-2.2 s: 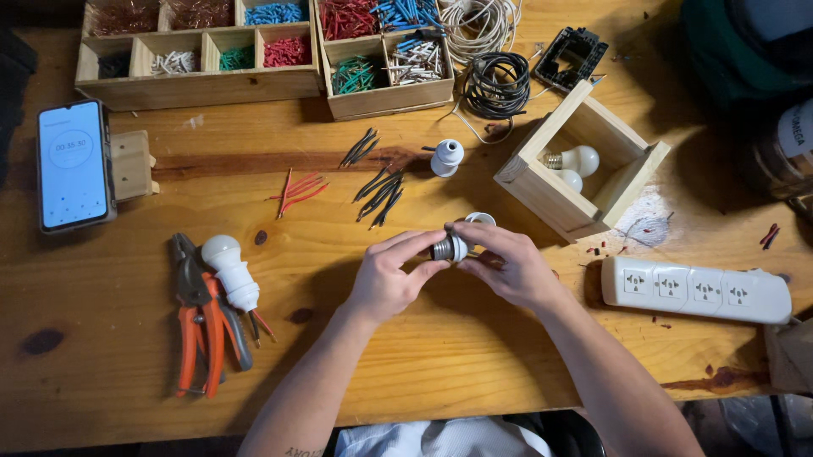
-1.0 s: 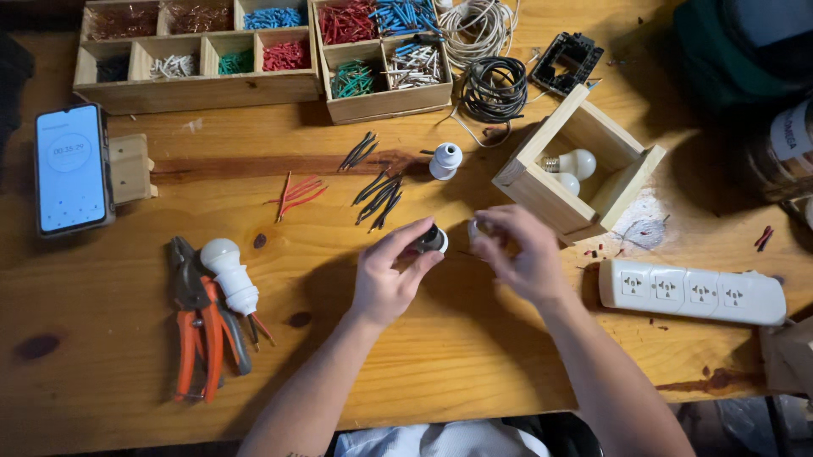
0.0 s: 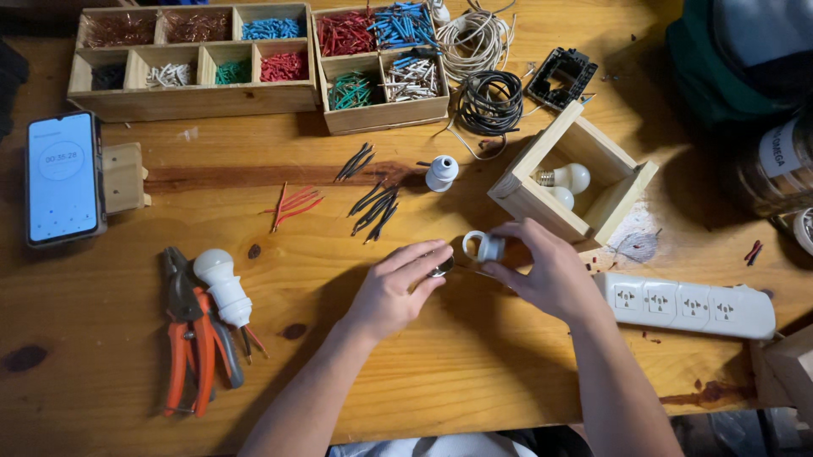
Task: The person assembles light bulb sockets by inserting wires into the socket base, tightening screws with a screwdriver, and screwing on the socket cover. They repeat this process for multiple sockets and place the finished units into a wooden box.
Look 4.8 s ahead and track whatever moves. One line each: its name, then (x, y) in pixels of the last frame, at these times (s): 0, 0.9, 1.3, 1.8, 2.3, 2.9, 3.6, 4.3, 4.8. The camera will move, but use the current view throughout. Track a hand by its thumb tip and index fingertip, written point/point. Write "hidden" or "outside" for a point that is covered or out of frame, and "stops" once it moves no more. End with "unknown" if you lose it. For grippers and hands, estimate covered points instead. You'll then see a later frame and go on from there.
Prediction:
white socket base with metal screw shell: (440, 264) (436, 274) (437, 272) (438, 270) (444, 273) (442, 276) (441, 273) (439, 273) (446, 285)
white threaded socket sleeve: (490, 249) (456, 274) (456, 270) (455, 269) (458, 272) (457, 275) (457, 272) (455, 272) (458, 285)
left hand: (444, 276)/(454, 249) (450, 292)/(449, 257) (449, 289)/(451, 253) (449, 287)/(449, 249) (448, 290)/(458, 255) (448, 292)/(457, 256) (449, 292)/(452, 253) (447, 292)/(450, 253) (455, 300)/(460, 265)
right hand: (491, 270)/(494, 231) (460, 287)/(456, 262) (456, 286)/(455, 260) (458, 285)/(455, 262) (467, 273)/(461, 259) (462, 265)/(466, 287) (456, 287)/(454, 253) (455, 284)/(455, 265) (462, 271)/(474, 303)

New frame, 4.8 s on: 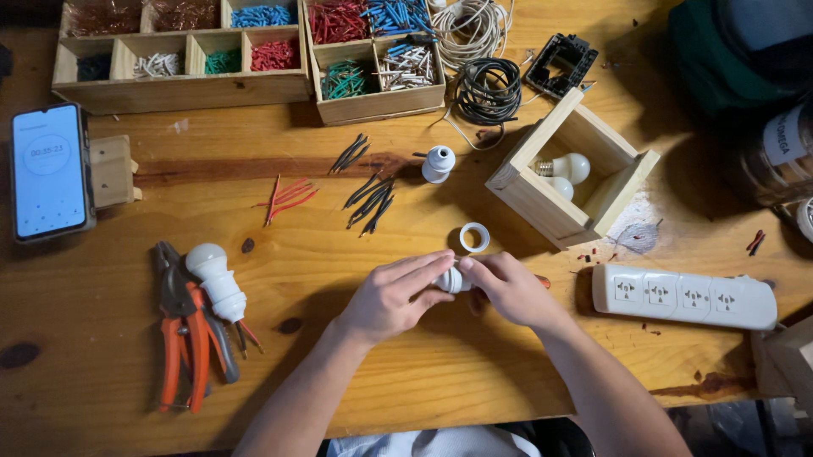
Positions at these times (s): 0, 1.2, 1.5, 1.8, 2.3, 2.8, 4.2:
white socket base with metal screw shell: (443, 279) (433, 263) (428, 263) stops
white threaded socket sleeve: (456, 279) (449, 263) (445, 263) stops
white socket ring: (474, 237) (474, 237) (475, 237) (479, 242) (462, 252) stops
left hand: (452, 294)/(457, 259) (447, 281)/(443, 242) (445, 281)/(438, 241) (442, 272)/(432, 237) (444, 270)/(431, 240) (446, 276)/(436, 237) (443, 277)/(437, 237)
right hand: (460, 264)/(471, 297) (478, 243)/(468, 243) (468, 261)/(471, 219) (473, 263)/(471, 225) (472, 269)/(472, 233) (471, 269)/(466, 233) (471, 262)/(465, 228)

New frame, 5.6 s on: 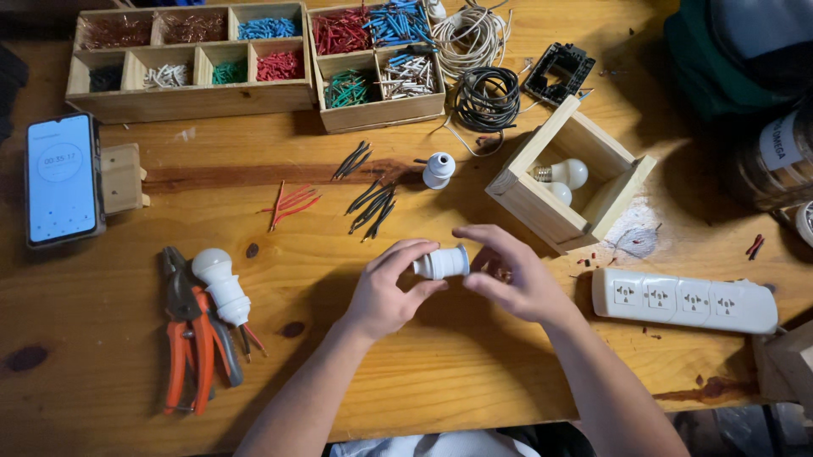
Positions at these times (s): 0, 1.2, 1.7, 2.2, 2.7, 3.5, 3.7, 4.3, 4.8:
white socket base with metal screw shell: (428, 265) (428, 268) (431, 269) (463, 193) stops
white threaded socket sleeve: (442, 264) (444, 268) (445, 267) (456, 199) stops
white socket ring: (459, 260) (459, 265) (461, 265) (450, 206) stops
white socket with red and black wires: (234, 307) (234, 307) (234, 307) (234, 307) (234, 307) (267, 284) (310, 261) (419, 249) (425, 266)
white light bulb: (212, 265) (212, 265) (212, 265) (212, 265) (212, 265) (243, 239) (334, 201) (471, 256) (481, 268)
white socket ring: (224, 286) (224, 286) (224, 286) (224, 286) (224, 286) (255, 259) (321, 232) (448, 253) (453, 266)
white threaded socket sleeve: (229, 296) (229, 296) (229, 296) (229, 296) (229, 296) (260, 272) (314, 247) (434, 251) (440, 266)
left hand: (445, 282)/(437, 244) (448, 289)/(432, 253) (450, 291)/(436, 244) (439, 279)/(440, 255) (445, 298)/(444, 292) (409, 277)/(408, 280) (425, 281)/(426, 282) (435, 270)/(426, 234) (451, 282)/(435, 250)
right hand: (463, 278)/(457, 229) (458, 285)/(457, 248) (458, 281)/(454, 248) (453, 217)/(476, 186) (402, 238)/(406, 215) (245, 271)/(247, 220) (329, 242)/(338, 186) (454, 278)/(470, 233) (476, 284)/(466, 256)

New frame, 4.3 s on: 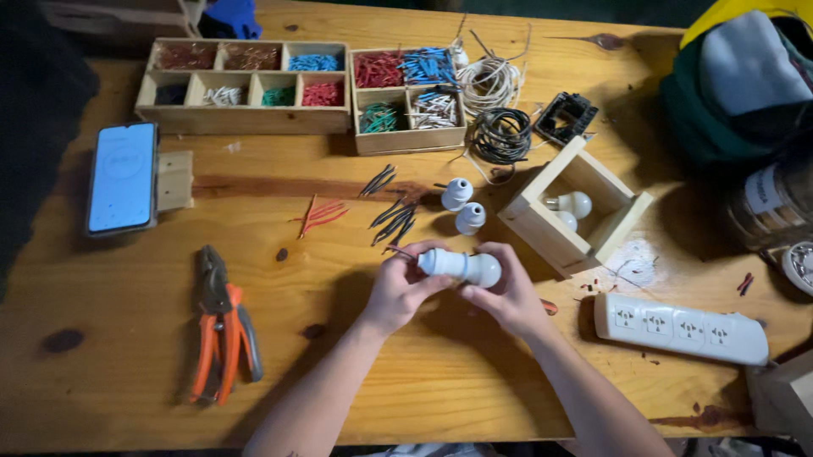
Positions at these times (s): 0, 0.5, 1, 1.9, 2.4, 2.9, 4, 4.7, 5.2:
white socket with red and black wires: (434, 261) (440, 277) (439, 274) (429, 273) (431, 275) (428, 269) (427, 274) (413, 265) (412, 264)
white light bulb: (483, 270) (493, 280) (493, 279) (490, 279) (490, 279) (485, 279) (488, 282) (468, 289) (586, 205)
white socket ring: (461, 267) (466, 279) (464, 278) (455, 278) (455, 279) (454, 274) (454, 277) (437, 275) (437, 267)
white threaded socket sleeve: (448, 264) (453, 277) (452, 275) (443, 274) (444, 276) (442, 271) (441, 275) (426, 270) (425, 266)
left hand: (451, 279)/(443, 246) (465, 292)/(450, 263) (469, 287)/(453, 260) (453, 279)/(436, 261) (453, 280)/(437, 265) (449, 267)/(434, 262) (463, 290)/(451, 270) (446, 258)/(436, 283) (442, 270)/(430, 256)
right hand: (466, 290)/(482, 250) (489, 293)/(479, 268) (504, 276)/(487, 251) (479, 300)/(487, 261) (477, 297)/(483, 259) (468, 290)/(479, 264) (470, 290)/(478, 269) (456, 291)/(460, 281) (568, 213)/(591, 191)

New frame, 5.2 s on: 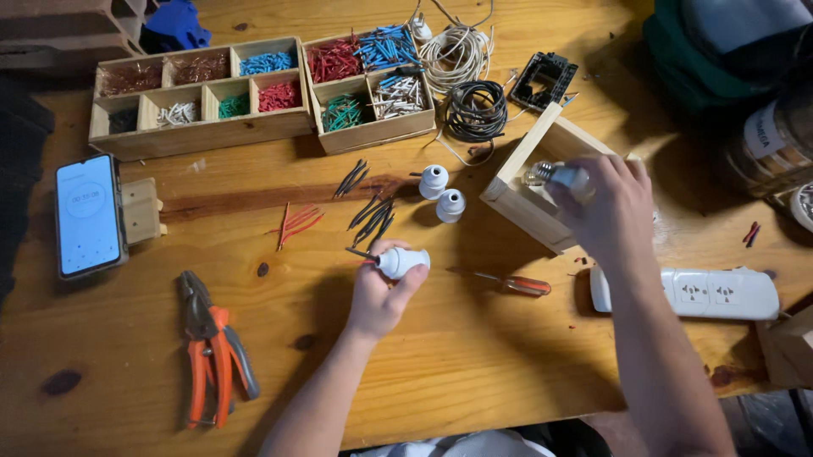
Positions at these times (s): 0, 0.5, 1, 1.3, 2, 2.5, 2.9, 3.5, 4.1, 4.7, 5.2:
white socket with red and black wires: (393, 263) (395, 257) (417, 265) (419, 270) (415, 264) (410, 257) (420, 263) (413, 263) (425, 263) (407, 252) (431, 266)
white socket ring: (419, 263) (423, 267) (443, 259) (446, 269) (443, 268) (438, 259) (450, 261) (442, 266) (455, 264) (467, 234) (456, 234)
white threaded socket sleeve: (406, 263) (411, 262) (431, 262) (433, 269) (430, 266) (424, 256) (435, 262) (428, 264) (440, 263) (422, 251) (445, 266)
left hand: (422, 267)/(410, 253) (405, 266)/(414, 248) (438, 287)/(427, 249) (443, 292)/(434, 252) (435, 269)/(431, 263) (438, 260)/(435, 255) (442, 270)/(435, 253) (428, 258)/(431, 258) (444, 281)/(433, 249) (423, 262)/(416, 232) (447, 287)/(433, 243)
right hand: (549, 189)/(570, 164) (543, 189)/(545, 182) (448, 269)/(439, 252) (455, 270)/(445, 258) (439, 286)/(442, 259) (454, 282)/(446, 273) (446, 273)/(441, 244) (438, 280)/(437, 257) (449, 278)/(452, 253) (460, 247)/(469, 233) (459, 264)/(446, 253)

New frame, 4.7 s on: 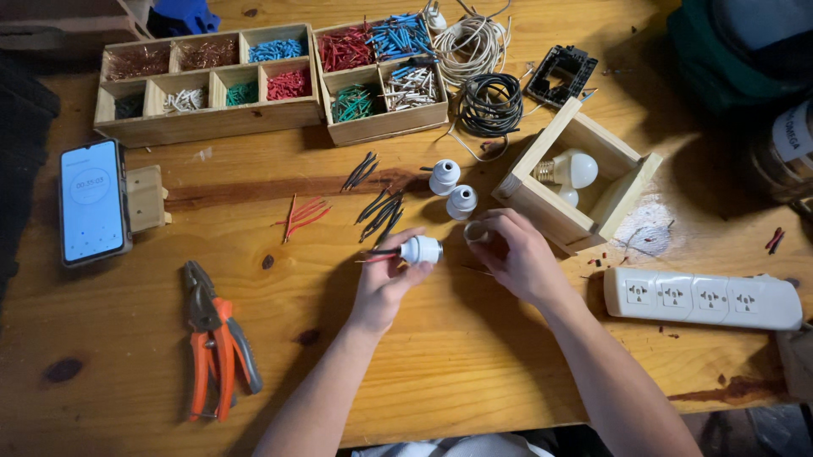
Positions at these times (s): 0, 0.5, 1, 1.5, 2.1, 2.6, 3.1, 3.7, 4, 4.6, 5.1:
white socket with red and black wires: (415, 250) (439, 266) (438, 263) (435, 259) (434, 257) (433, 256) (432, 255) (433, 255) (432, 255) (418, 246) (415, 244)
white threaded socket sleeve: (431, 250) (454, 266) (453, 261) (450, 263) (450, 260) (449, 257) (448, 258) (451, 256) (448, 258) (467, 239) (472, 240)
left hand: (431, 261)/(425, 230) (456, 287)/(442, 242) (450, 276)/(445, 242) (447, 270)/(442, 240) (440, 265)/(437, 239) (441, 263)/(437, 238) (439, 261)/(437, 237) (442, 263)/(439, 239) (436, 261)/(435, 239) (424, 252)/(421, 231) (419, 251)/(416, 230)
right hand: (469, 247)/(479, 232) (469, 264)/(454, 253) (456, 275)/(454, 252) (447, 280)/(449, 251) (445, 284)/(452, 244) (455, 266)/(452, 239) (448, 274)/(455, 244) (455, 268)/(454, 241) (450, 276)/(457, 240) (466, 255)/(475, 230) (469, 259)/(471, 221)

